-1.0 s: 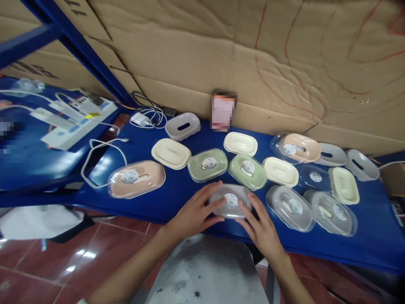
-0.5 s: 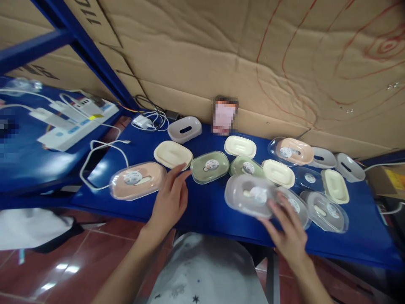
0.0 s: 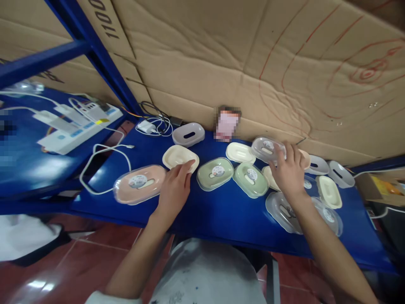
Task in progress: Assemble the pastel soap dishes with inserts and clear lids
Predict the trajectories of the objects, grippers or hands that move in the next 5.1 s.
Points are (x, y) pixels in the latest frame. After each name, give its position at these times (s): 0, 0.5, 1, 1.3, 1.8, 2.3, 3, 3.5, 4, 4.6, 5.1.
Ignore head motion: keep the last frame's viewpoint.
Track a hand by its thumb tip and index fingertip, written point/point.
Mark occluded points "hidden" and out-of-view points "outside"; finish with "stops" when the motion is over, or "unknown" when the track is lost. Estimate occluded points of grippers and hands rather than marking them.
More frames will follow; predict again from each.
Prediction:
grey soap dish with clear lid: (268, 151) (256, 153) stops
cream oval soap dish insert: (180, 159) (208, 168) (223, 212) (217, 181) stops
cream oval soap dish insert: (240, 153) (237, 155) (248, 174) (242, 224) (243, 240) (238, 215) hidden hidden hidden hidden hidden
grey slotted soap dish: (189, 134) (189, 134) (189, 134) (189, 134) (193, 135) (239, 216) (234, 222) (237, 223) (240, 223) (243, 216) (244, 218)
clear lid with sticker: (282, 157) (282, 157) (282, 157) (282, 157) (282, 157) (282, 157) (282, 157) (282, 157) (284, 154) (292, 158) (247, 218)
left hand: (188, 173)/(194, 162) (202, 193)/(213, 190) (226, 238)/(235, 237) (206, 206)/(215, 206) (190, 141)/(189, 138) (217, 227)/(235, 221) (218, 229)/(231, 223) (228, 243)/(234, 228) (230, 237)/(236, 229) (232, 228)/(237, 222) (229, 233)/(240, 211)
right hand: (270, 160)/(270, 146) (251, 165)/(249, 163) (262, 199)/(259, 193) (257, 249)/(249, 246) (261, 266)/(250, 261) (255, 242)/(248, 234) (245, 241)/(238, 231) (300, 181)/(297, 169) (280, 164)/(287, 148) (302, 158)/(305, 151) (264, 219)/(261, 199)

